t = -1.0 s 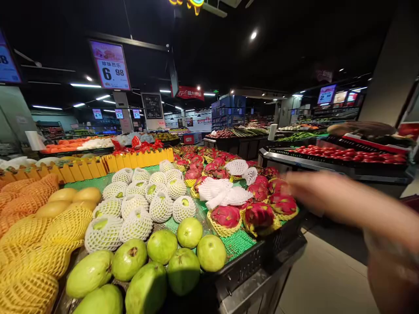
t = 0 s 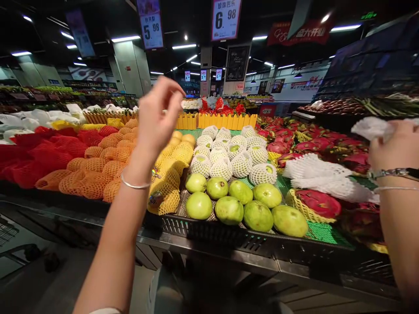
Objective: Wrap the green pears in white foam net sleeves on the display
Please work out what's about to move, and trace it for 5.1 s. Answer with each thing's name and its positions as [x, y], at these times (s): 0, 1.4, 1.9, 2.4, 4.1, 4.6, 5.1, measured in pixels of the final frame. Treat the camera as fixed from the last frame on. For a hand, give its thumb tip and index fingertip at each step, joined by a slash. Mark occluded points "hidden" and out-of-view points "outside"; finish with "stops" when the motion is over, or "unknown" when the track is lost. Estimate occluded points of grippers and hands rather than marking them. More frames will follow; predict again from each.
white foam net sleeve: [373, 128] [222, 140] [220, 147] [217, 157] [214, 154] [217, 152] [218, 159]
left hand: [190, 87]/[187, 97] [211, 137]/[202, 130] [209, 138]/[208, 141] [219, 153]/[217, 151] unknown
right hand: [367, 134]/[389, 126] [235, 148]/[242, 144] [238, 147]/[236, 139] [224, 161]/[216, 147] [234, 148]/[232, 146] [236, 150]/[229, 150] [228, 159]/[227, 140]

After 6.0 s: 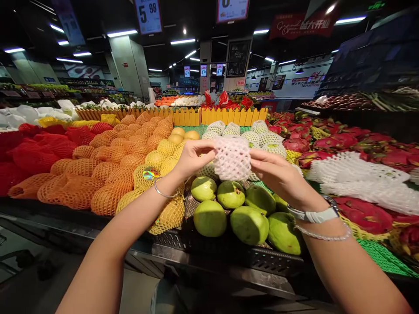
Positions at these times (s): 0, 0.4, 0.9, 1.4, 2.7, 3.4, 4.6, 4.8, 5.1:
white foam net sleeve: [232, 159] [240, 159] [228, 143] [205, 127] [230, 151] [234, 153] [251, 157] stops
green pear: [204, 188] [204, 188] [204, 188] [201, 188] [262, 145] [253, 154] [248, 160] stops
left hand: [222, 154]/[219, 154] [227, 169]/[233, 155] [221, 152]/[218, 138] [201, 132]/[196, 127] [229, 161]/[231, 151] [231, 164]/[232, 141] [228, 153]/[230, 140] [223, 153]/[229, 152] [224, 152]/[236, 146]
right hand: [246, 160]/[233, 153] [232, 165]/[232, 145] [237, 150]/[239, 137] [195, 199]/[204, 182] [269, 140]/[269, 131] [253, 151]/[249, 137] [262, 143]/[250, 143] [262, 143]/[245, 141] [263, 142]/[244, 139]

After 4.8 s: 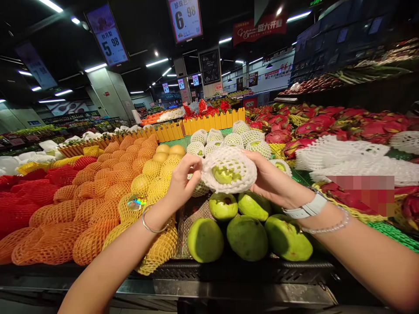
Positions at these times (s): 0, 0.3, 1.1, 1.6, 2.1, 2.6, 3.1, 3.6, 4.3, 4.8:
white foam net sleeve: [228, 170] [231, 170] [233, 171] [230, 169] [225, 176] [221, 178] [217, 174] [217, 172] [210, 177] [199, 164]
green pear: [228, 172] [231, 171] [235, 172] [230, 170] [226, 175] [225, 175] [220, 173] [219, 172] [220, 178] [207, 161]
left hand: [201, 170]/[205, 168] [201, 168]/[212, 159] [210, 180]/[228, 173] [210, 178]/[220, 157] [217, 192]/[224, 158] [221, 188]/[222, 160] [223, 187]/[217, 158] [223, 188]/[213, 156] [212, 198]/[207, 155] [194, 173]/[195, 153]
right hand: [236, 151]/[220, 152] [237, 149]/[219, 150] [235, 149]/[217, 154] [236, 151]/[220, 153] [226, 159]/[219, 160] [216, 182]/[220, 153] [228, 175]/[217, 151] [237, 168]/[224, 152] [237, 165]/[228, 160] [228, 171]/[220, 158]

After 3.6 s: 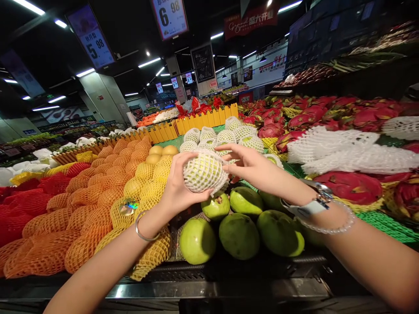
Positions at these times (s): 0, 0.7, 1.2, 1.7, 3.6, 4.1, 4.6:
white foam net sleeve: [204, 172] [195, 178] [186, 164] [190, 173] [275, 128] [260, 123] [219, 139]
green pear: [204, 172] [203, 178] [193, 161] [199, 172] [274, 128] [260, 124] [219, 139]
left hand: [212, 188]/[198, 156] [196, 200]/[192, 156] [180, 175]/[185, 153] [189, 192]/[187, 154] [295, 117]/[272, 94] [287, 143]/[256, 107] [208, 120]/[215, 124]
right hand: [223, 167]/[211, 151] [222, 163]/[213, 160] [216, 171]/[208, 157] [212, 178]/[218, 181] [263, 123]/[245, 114] [256, 130]/[238, 118] [250, 127]/[237, 136]

